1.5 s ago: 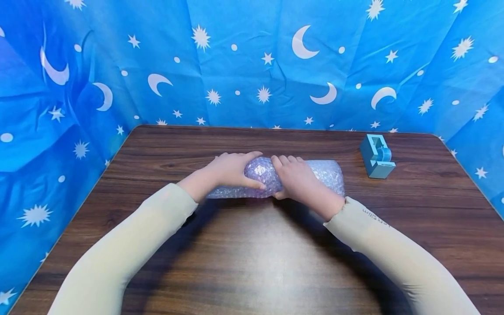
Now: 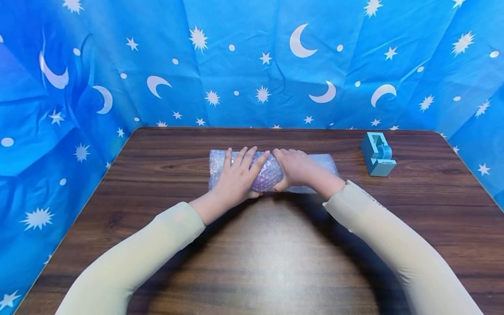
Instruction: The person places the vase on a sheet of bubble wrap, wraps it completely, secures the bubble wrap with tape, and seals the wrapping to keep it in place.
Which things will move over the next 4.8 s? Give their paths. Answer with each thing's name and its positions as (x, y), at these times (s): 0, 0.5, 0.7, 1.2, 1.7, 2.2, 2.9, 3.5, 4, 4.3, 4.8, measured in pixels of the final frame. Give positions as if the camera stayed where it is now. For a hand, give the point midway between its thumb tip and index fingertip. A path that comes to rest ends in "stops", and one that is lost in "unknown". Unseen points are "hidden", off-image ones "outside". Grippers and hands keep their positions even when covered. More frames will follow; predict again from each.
left hand: (254, 173) (253, 171) (253, 171) (252, 172) (251, 178) (251, 175) (252, 170) (251, 162) (253, 170) (255, 173) (252, 169)

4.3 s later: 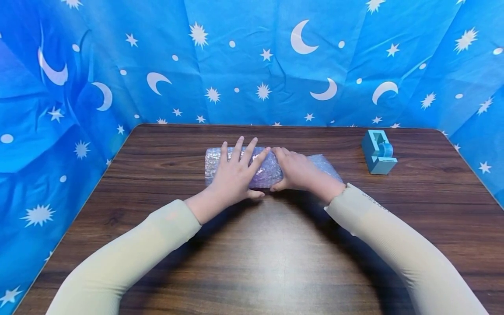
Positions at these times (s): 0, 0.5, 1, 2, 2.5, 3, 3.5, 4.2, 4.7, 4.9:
vase in bubble wrap: (267, 169) (267, 167) (267, 167) (266, 184) (264, 179) (264, 174) (267, 173) (267, 170) stops
right hand: (260, 169) (260, 167) (261, 168) (261, 180) (257, 178) (259, 172) (261, 169) (258, 167) stops

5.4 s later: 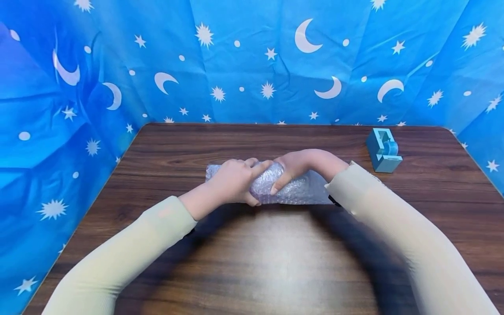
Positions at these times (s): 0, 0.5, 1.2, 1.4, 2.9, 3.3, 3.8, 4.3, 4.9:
vase in bubble wrap: (267, 181) (267, 183) (268, 174) (267, 173) (267, 168) (268, 166) (269, 166) (269, 168) (271, 170)
left hand: (255, 182) (254, 184) (257, 172) (257, 169) stops
right hand: (258, 181) (258, 173) (260, 172) (261, 171) (261, 168) (262, 167) (262, 163) (263, 165) (265, 171)

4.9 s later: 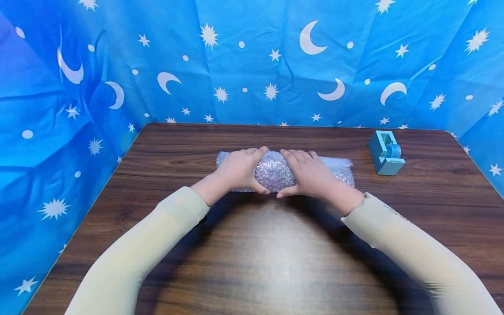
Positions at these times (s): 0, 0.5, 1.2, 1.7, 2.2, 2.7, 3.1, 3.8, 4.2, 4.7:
left hand: (257, 169) (258, 167) (258, 164) (259, 164) (260, 166) (260, 165) (263, 166) (266, 171) stops
right hand: (268, 172) (269, 169) (269, 163) (268, 162) (263, 162) (261, 154) (261, 153) (260, 149) (264, 146) (282, 140)

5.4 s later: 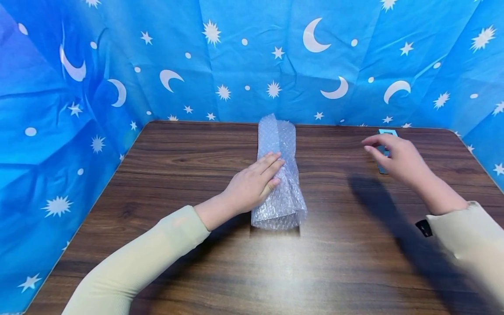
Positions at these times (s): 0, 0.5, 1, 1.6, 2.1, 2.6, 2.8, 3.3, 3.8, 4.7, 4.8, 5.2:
clear tape roll with blue core: (397, 150) (397, 150) (398, 148) hidden hidden (398, 146) (398, 147) (396, 144) (396, 143) (380, 155) (380, 156) (377, 159)
right hand: (352, 145) (396, 153) (388, 155) unknown

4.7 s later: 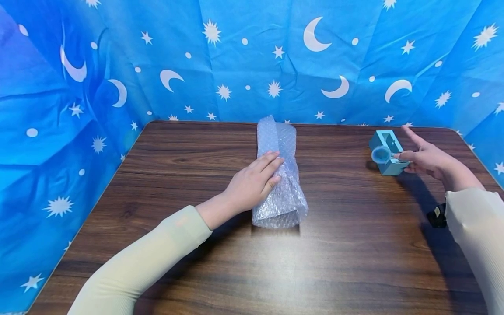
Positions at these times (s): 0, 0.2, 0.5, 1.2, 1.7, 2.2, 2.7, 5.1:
clear tape roll with blue core: (381, 155) (380, 155) (377, 158) (374, 160) (375, 159) (396, 144) (395, 146) hidden
right hand: (386, 140) (381, 145) (383, 149) (363, 161) (363, 165) (384, 149) (386, 143) unknown

